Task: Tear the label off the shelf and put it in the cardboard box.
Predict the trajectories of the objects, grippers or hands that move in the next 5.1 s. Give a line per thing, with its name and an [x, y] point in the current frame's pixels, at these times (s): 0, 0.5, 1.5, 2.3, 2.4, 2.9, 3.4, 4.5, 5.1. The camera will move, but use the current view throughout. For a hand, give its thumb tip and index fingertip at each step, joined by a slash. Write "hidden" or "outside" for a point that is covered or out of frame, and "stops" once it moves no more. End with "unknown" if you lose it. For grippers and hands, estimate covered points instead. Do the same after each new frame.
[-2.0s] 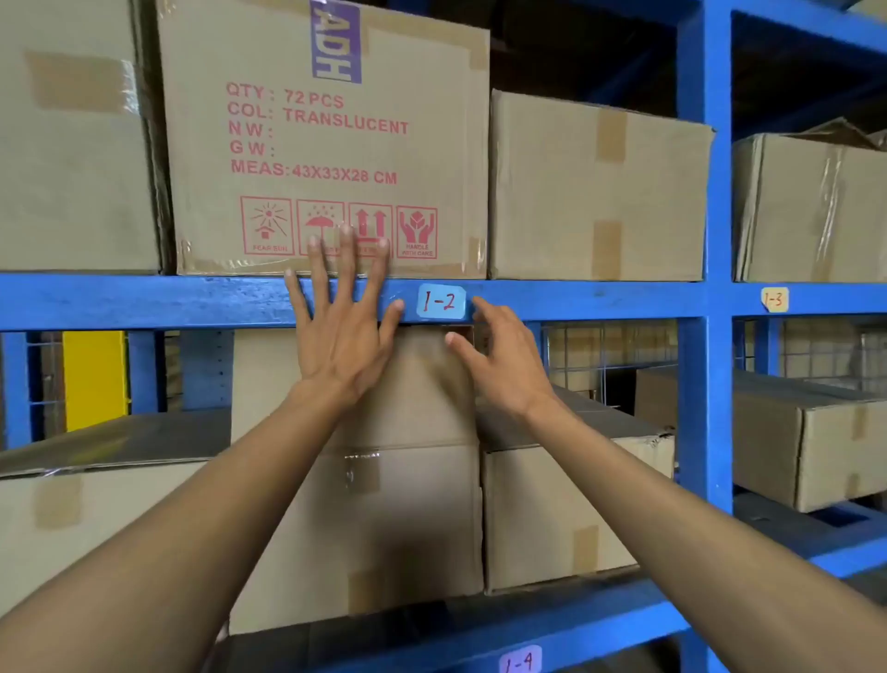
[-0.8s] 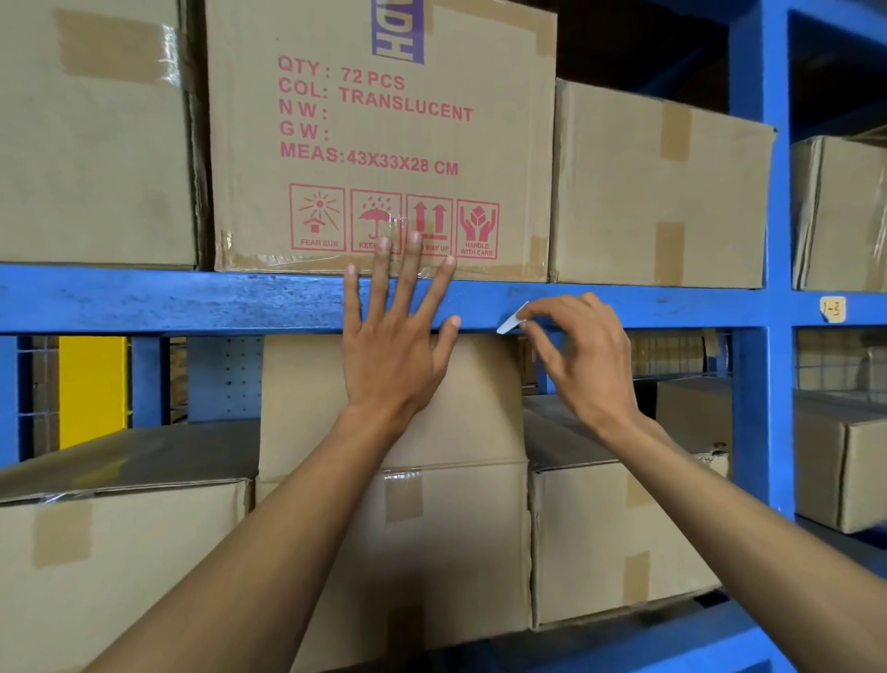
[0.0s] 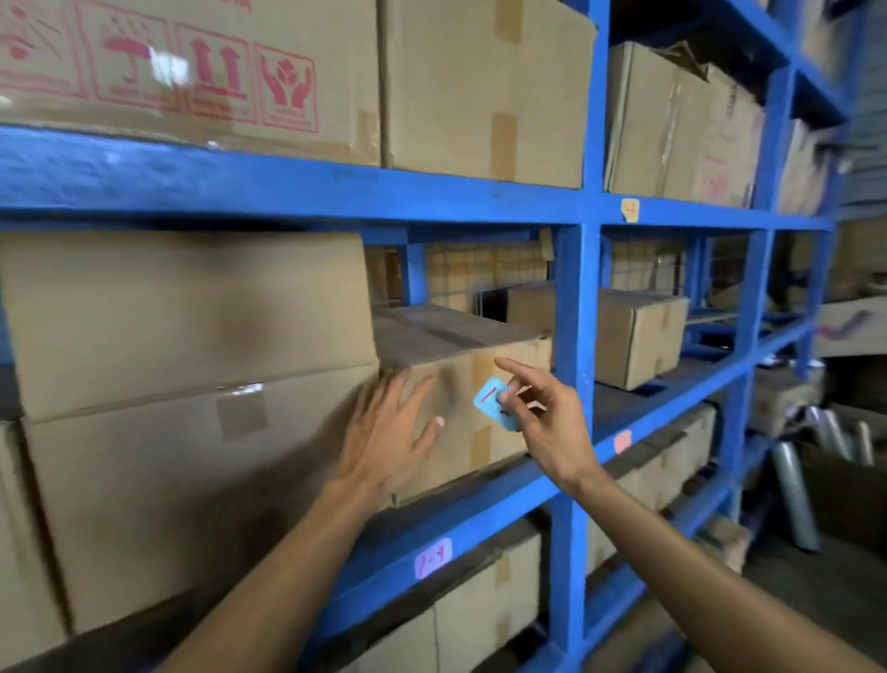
light blue label marked 1-2: [496, 402] [577, 485] [624, 596] outside outside outside outside hidden hidden
left hand: [439, 415]/[432, 371] [519, 499]/[507, 465] [565, 630]/[548, 581] outside/[548, 652] outside/[554, 656] [634, 654]/[639, 630] [623, 621]/[635, 585] stops
right hand: [503, 394]/[494, 364] [578, 480]/[579, 469] [635, 608]/[640, 578] outside outside outside outside outside outside

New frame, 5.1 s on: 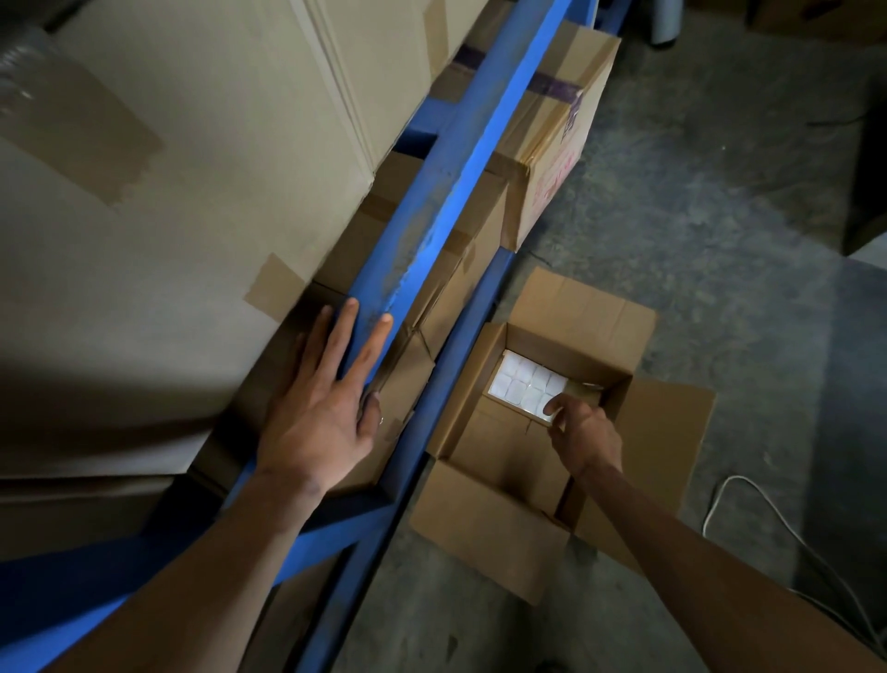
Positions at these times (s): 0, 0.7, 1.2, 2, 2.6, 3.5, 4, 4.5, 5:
purple label marked 1-4: hidden hidden hidden hidden hidden hidden [402, 601] [384, 535] [465, 495]
left hand: [376, 393]/[380, 317] [380, 408]/[376, 316] outside unknown
right hand: [555, 424]/[547, 409] [530, 431]/[530, 410] outside unknown

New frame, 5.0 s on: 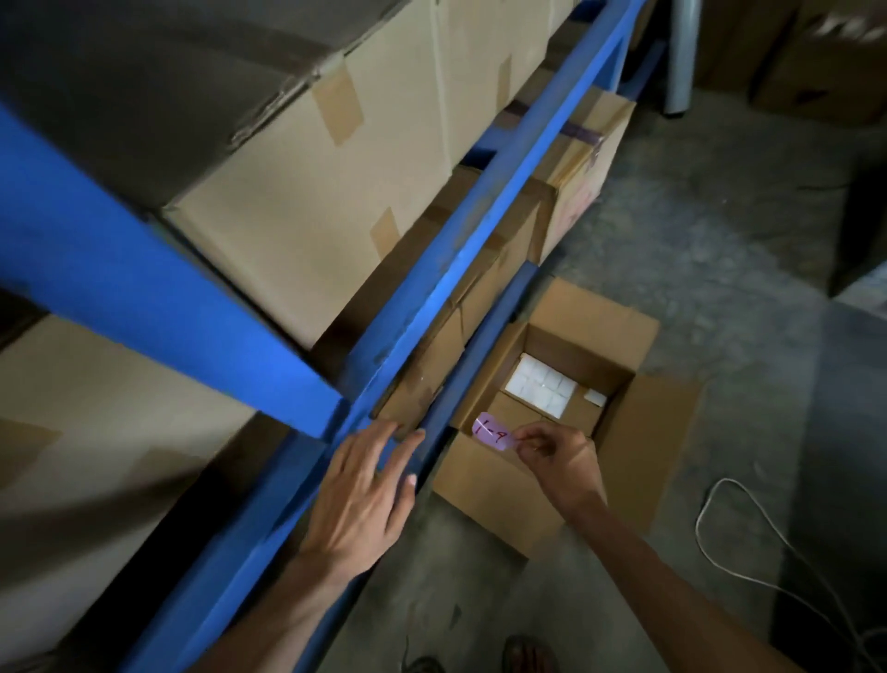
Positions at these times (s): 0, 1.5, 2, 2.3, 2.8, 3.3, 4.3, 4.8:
pink label marked 1-5: outside outside outside outside outside outside [480, 29] [522, 327]
left hand: [411, 470]/[414, 429] [441, 324]/[453, 270] [441, 324]/[453, 269] [449, 333]/[451, 266] [344, 35]/outside unknown
right hand: [525, 444]/[512, 440] [573, 364]/[574, 368] [533, 354]/[537, 353] [537, 315]/[544, 296] unknown

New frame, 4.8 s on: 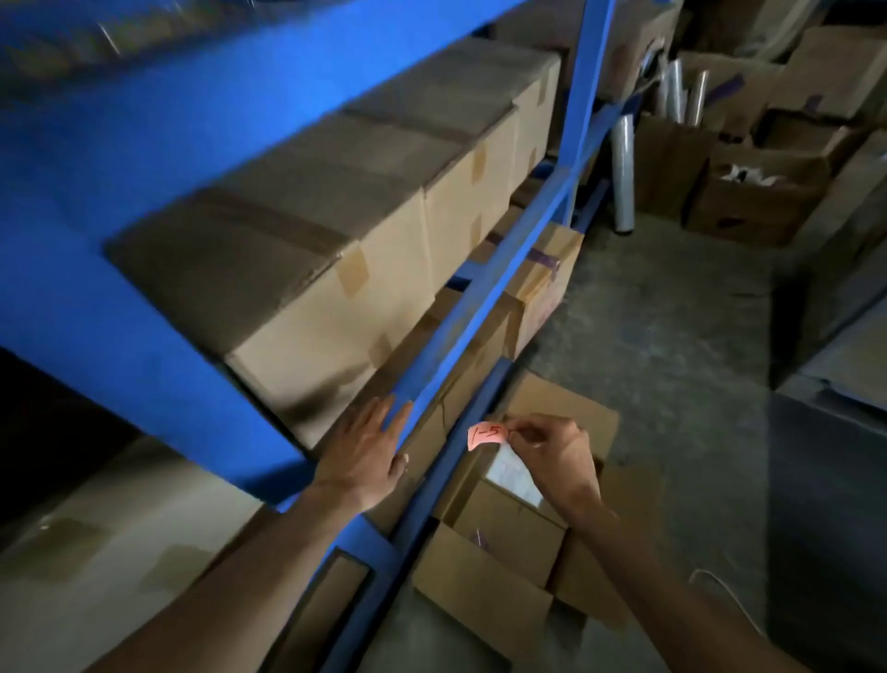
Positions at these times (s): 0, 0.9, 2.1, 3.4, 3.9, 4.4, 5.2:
pink label marked 1-5: [486, 436] [542, 519] [515, 547] stops
left hand: [408, 444]/[409, 390] [413, 454]/[419, 395] [428, 456]/[430, 390] unknown
right hand: [513, 432]/[505, 427] [538, 483]/[546, 485] [512, 418]/[512, 416] unknown

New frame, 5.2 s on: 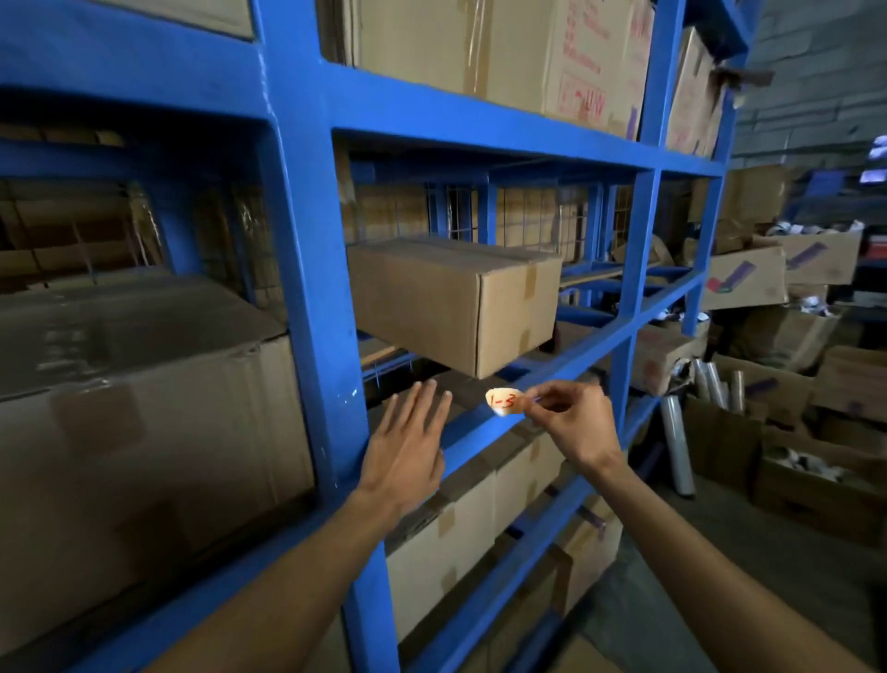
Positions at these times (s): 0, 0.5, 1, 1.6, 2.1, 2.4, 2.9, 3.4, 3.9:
orange label marked 1-3: [504, 401] [504, 478] [502, 521] [527, 605] outside outside outside outside outside
left hand: [440, 444]/[445, 386] [433, 486]/[442, 435] [443, 494]/[442, 440] [475, 609]/[485, 560] [473, 659]/[480, 611] stops
right hand: [519, 400]/[524, 401] [531, 483]/[522, 478] [531, 529]/[524, 524] [557, 623]/[546, 614] outside outside outside outside outside

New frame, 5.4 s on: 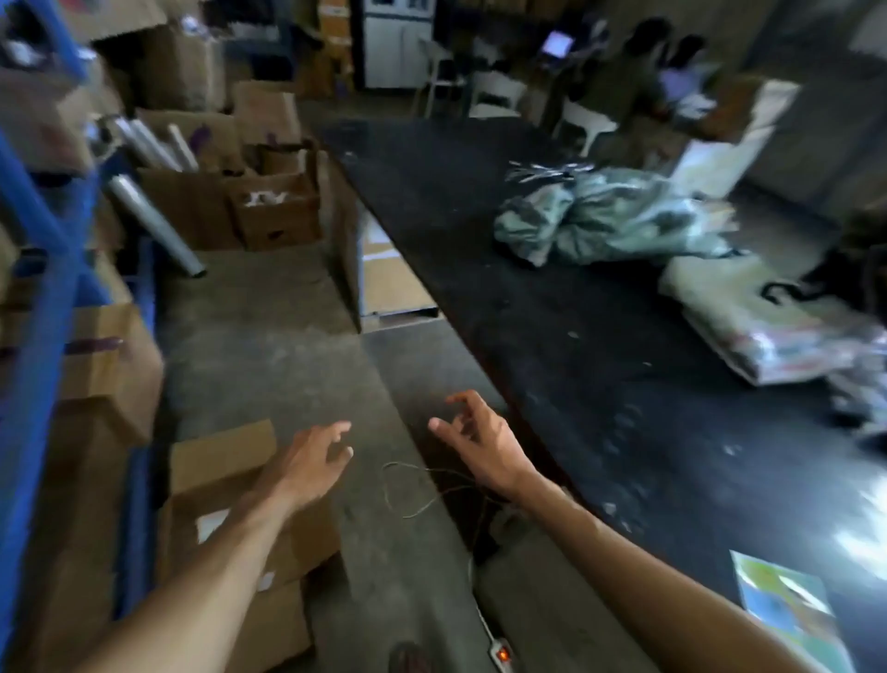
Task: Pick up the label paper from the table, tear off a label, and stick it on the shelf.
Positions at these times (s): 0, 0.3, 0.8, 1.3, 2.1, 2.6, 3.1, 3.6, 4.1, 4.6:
sheet of multicolored labels: [794, 619] [794, 619] [794, 619] [793, 636] [782, 611] [632, 415] [351, 388] outside hidden hidden
mint green label marked 1-3: [798, 586] [798, 586] [798, 586] [801, 588] [766, 545] [630, 349] [350, 282] outside outside outside
left hand: [350, 446]/[348, 420] [547, 494]/[551, 481] [779, 642]/[768, 614] outside/[773, 642] [755, 623]/[741, 603] [646, 389]/[629, 380] [359, 347]/[330, 338] outside unknown
right hand: [432, 425]/[446, 410] [632, 485]/[644, 483] outside outside [825, 594]/[819, 598] [702, 396]/[685, 400] [400, 309]/[402, 241] outside unknown

